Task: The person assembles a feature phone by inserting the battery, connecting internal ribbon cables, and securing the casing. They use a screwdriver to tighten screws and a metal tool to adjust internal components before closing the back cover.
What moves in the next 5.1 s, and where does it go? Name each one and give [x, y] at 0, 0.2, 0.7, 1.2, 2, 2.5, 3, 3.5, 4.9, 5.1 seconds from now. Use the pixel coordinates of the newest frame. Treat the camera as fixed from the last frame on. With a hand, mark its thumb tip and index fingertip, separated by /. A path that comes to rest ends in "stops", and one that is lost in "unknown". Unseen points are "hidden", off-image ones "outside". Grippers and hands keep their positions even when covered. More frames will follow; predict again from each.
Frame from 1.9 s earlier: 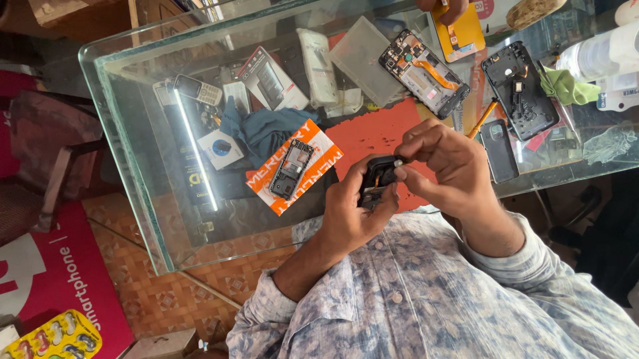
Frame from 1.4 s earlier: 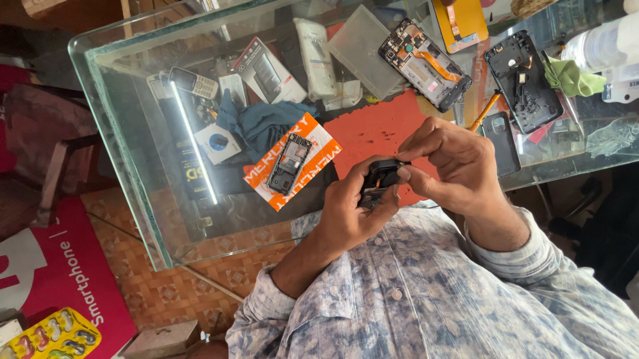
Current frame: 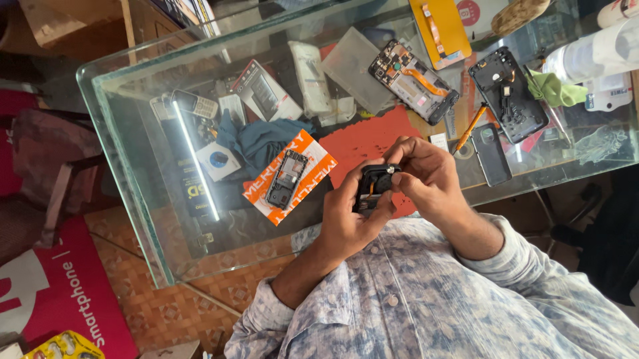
black feature phone: [375, 188] [376, 188] [375, 188] [375, 192] [379, 194] [375, 199] [376, 194] [375, 193] [263, 202] [255, 206]
left hand: [390, 196]/[381, 161] [391, 197]/[383, 162] [392, 197]/[383, 162] [389, 195]/[381, 154] [392, 197]/[386, 155] [385, 197]/[384, 152] [393, 196]/[386, 155] [389, 194]/[384, 154] [220, 206]/[245, 169] [207, 211]/[234, 171]
right hand: [397, 174]/[395, 166] [397, 175]/[393, 166] [400, 177]/[393, 165] [399, 180]/[392, 164] [402, 180]/[396, 162] [396, 184]/[394, 159] [398, 180]/[394, 162] [396, 183]/[392, 161] [379, 169]/[382, 149] [332, 178]/[317, 155]

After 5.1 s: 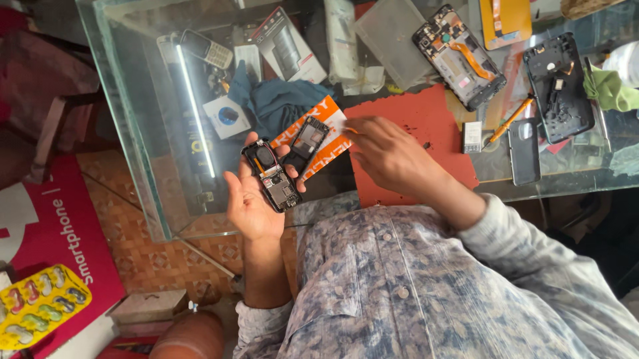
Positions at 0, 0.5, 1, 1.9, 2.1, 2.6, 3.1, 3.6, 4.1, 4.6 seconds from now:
black feature phone: [272, 177] [265, 177] [334, 161] [375, 172] [376, 172] [378, 177] [384, 176] [386, 189] [395, 196] [408, 202]
dark phone rear housing frame: [306, 144] [321, 142] [407, 122] [379, 172] [379, 172] [380, 178] [386, 176] [387, 189] [395, 196] [409, 204]
left hand: [220, 175]/[252, 135] [214, 181]/[248, 138] [286, 154]/[330, 126] [339, 151]/[382, 132] [347, 154]/[387, 137] [376, 170]/[390, 146] [387, 178]/[393, 145] [383, 188]/[394, 175] [384, 188]/[399, 187] [405, 218]/[407, 185]
right hand: [358, 158]/[347, 131] [345, 155]/[328, 127] [424, 145]/[419, 126] [383, 216]/[389, 142] [387, 215]/[391, 142] [384, 217]/[390, 162] [386, 217]/[394, 162] [389, 225]/[405, 158] [403, 201]/[415, 173] [416, 202]/[428, 181]

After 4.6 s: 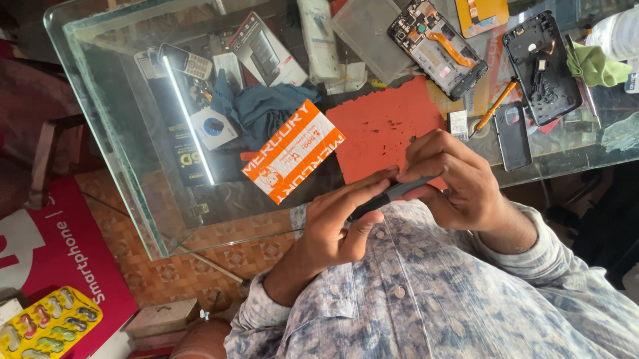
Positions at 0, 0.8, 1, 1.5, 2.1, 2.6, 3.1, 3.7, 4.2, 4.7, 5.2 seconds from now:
black feature phone: [389, 195] [383, 166] [377, 175] [392, 194] [390, 178] [397, 165] [377, 143] [378, 140] [378, 142] [362, 152] [369, 186]
dark phone rear housing frame: [389, 197] [387, 183] [387, 180] [392, 196] [390, 180] [397, 167] hidden hidden hidden [362, 152] [369, 186]
left hand: [386, 212]/[386, 179] [353, 173]/[363, 152] [379, 193]/[365, 150] [387, 199]/[381, 181] [366, 188]/[367, 168] [359, 178]/[363, 158] [370, 170]/[368, 149] [366, 163]/[368, 149] [368, 166]/[370, 151] [369, 169]/[352, 143] [348, 188]/[340, 157]
right hand: [399, 195]/[407, 173] [404, 181]/[396, 142] [396, 191]/[390, 170] [401, 195]/[405, 180] [408, 174]/[405, 163] [413, 173]/[413, 152] [394, 162]/[381, 121] [391, 157]/[377, 144] [395, 157]/[385, 151] [381, 170]/[382, 147] [382, 209]/[388, 184]

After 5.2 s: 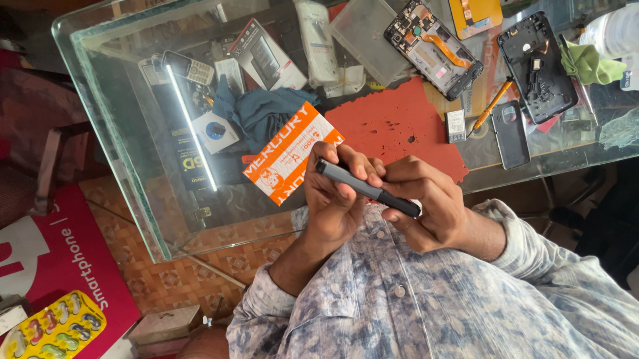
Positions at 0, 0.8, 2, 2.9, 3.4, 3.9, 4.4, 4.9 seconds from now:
black feature phone: [367, 188] [393, 189] [388, 199] [372, 190] [385, 147] [375, 147] [371, 155] [390, 155]
dark phone rear housing frame: [367, 188] [393, 190] [388, 200] [372, 190] [372, 177] [371, 165] [371, 155] [390, 155]
left hand: [347, 190]/[338, 159] [392, 201]/[378, 180] [389, 205]/[376, 193] [381, 191]/[358, 169] [378, 182]/[365, 130] [374, 178]/[373, 141] [347, 167]/[351, 129] [374, 175]/[376, 145]
right hand: [381, 211]/[386, 186] [400, 198]/[401, 177] [409, 197]/[405, 184] [391, 192]/[379, 185] [410, 157]/[392, 155] [395, 173]/[378, 159] [391, 175]/[391, 160] [443, 138]/[466, 114]

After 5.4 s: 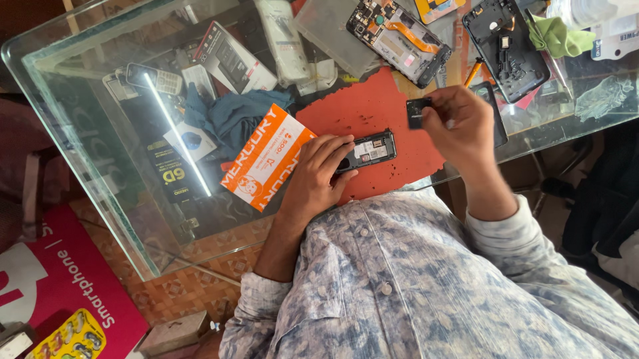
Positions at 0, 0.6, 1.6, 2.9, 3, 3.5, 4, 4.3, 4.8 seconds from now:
black feature phone: [364, 152] [364, 148] [362, 147] [335, 132] [334, 133] [329, 141] [337, 135] stops
black and white phone battery: [420, 113] [391, 143] [370, 142] hidden hidden hidden hidden hidden hidden
left hand: [355, 175]/[351, 143] [364, 174]/[349, 142] [358, 170]/[352, 140] [325, 148]/[325, 133] [326, 147]/[324, 132] [298, 127]/[310, 142] [323, 145]/[320, 117] [325, 145]/[323, 120] [326, 146]/[323, 126]
right hand: [427, 109]/[431, 96] [391, 161]/[393, 129] [358, 154]/[378, 142] [350, 142]/[337, 139] [349, 142]/[336, 138] [344, 151]/[334, 144] [349, 145]/[337, 137] stops

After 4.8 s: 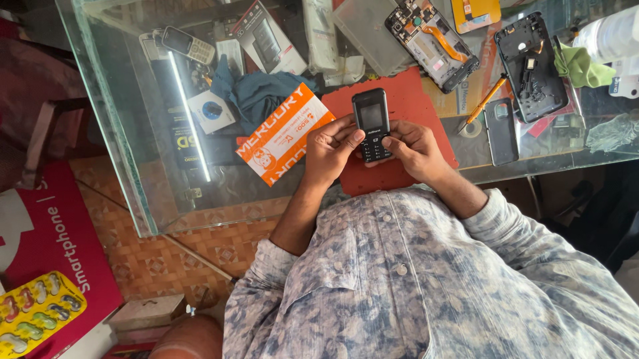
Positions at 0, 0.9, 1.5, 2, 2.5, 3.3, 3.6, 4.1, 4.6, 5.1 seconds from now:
black feature phone: [373, 127] [374, 127] [374, 126] [391, 147] [398, 141] stops
orange screwdriver: [485, 101] [485, 101] [485, 101] [485, 101] [491, 94] [491, 101] [469, 123] [428, 153] [419, 160] [393, 145]
left hand: [361, 133]/[361, 114] [362, 133]/[361, 115] [361, 133]/[362, 115] [350, 120]/[350, 111] [366, 111]/[362, 111] [364, 108]/[358, 112] [361, 119]/[356, 113] [376, 159]/[366, 146] [377, 165]/[360, 155] [372, 147]/[354, 132]
right hand: [387, 138]/[373, 132] [387, 139]/[374, 134] [388, 139]/[375, 134] [411, 155]/[407, 138] [470, 109]/[489, 100] [474, 106]/[481, 102] [447, 133]/[507, 111] [409, 166]/[457, 158] [399, 169]/[443, 166] [383, 147]/[406, 141]

